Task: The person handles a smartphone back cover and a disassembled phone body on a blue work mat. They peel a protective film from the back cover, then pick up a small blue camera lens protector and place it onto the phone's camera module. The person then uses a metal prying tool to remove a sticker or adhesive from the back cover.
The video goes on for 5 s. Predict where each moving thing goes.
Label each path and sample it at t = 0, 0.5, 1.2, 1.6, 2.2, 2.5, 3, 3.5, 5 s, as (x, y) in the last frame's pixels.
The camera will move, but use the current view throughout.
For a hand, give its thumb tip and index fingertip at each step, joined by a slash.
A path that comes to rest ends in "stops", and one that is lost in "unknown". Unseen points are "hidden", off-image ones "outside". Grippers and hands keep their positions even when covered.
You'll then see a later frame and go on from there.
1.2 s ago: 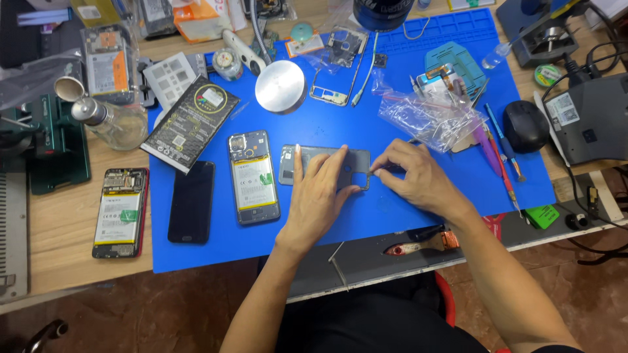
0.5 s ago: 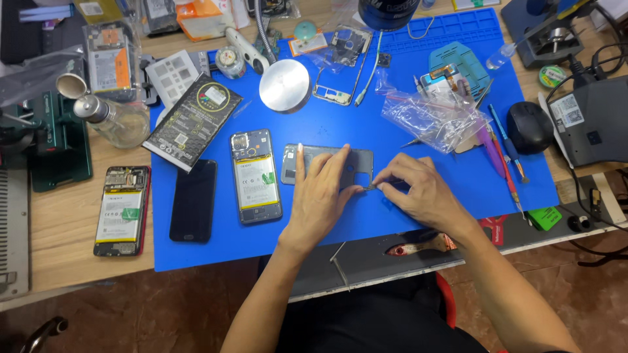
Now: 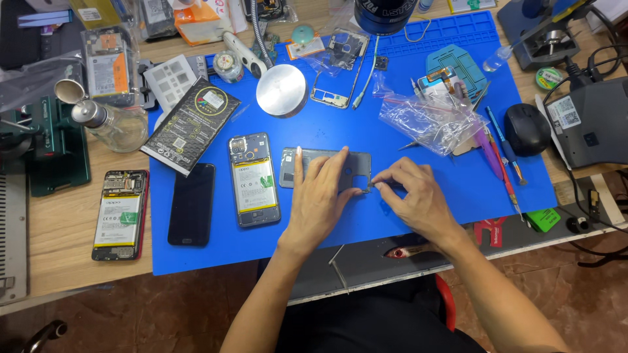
dark phone back cover: (325, 170) (326, 169) (327, 168) (326, 171) (346, 189) (335, 206) (326, 190) (342, 175) (336, 153)
thin metal prying tool: (390, 183) (389, 190) (388, 193) (423, 174) (402, 160) (403, 149) (398, 148) (406, 169) hidden
left hand: (358, 192)/(346, 148) (359, 193)/(347, 146) (361, 192)/(350, 145) (344, 193)/(339, 148) (346, 196)/(338, 167) (337, 203)/(329, 181) (310, 189)/(320, 169) (340, 188)/(336, 166) (318, 163)/(330, 142)
right hand: (376, 186)/(375, 183) (376, 190)/(373, 187) (373, 195)/(370, 191) (409, 172)/(409, 170) (382, 149)/(381, 168) (378, 136)/(388, 168) (375, 138)/(371, 143) (362, 163)/(361, 169) (387, 151)/(381, 188)

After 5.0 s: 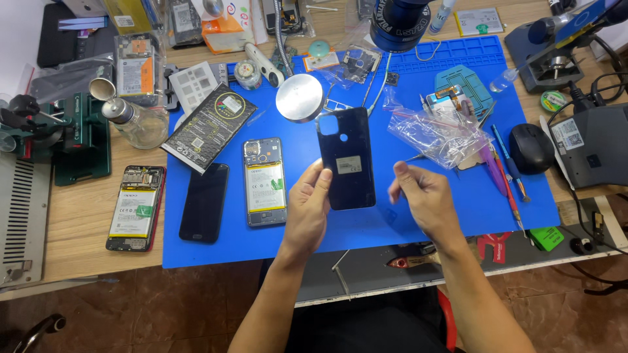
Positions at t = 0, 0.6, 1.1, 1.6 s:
dark phone back cover: (346, 159) (349, 165) (372, 185) (374, 165)
left hand: (329, 167)/(341, 148) (336, 180)/(344, 161) (295, 156)/(300, 152) (356, 201)/(345, 166)
right hand: (396, 160)/(388, 195) (389, 148)/(399, 170) (397, 192)/(391, 187) (391, 187)/(392, 185)

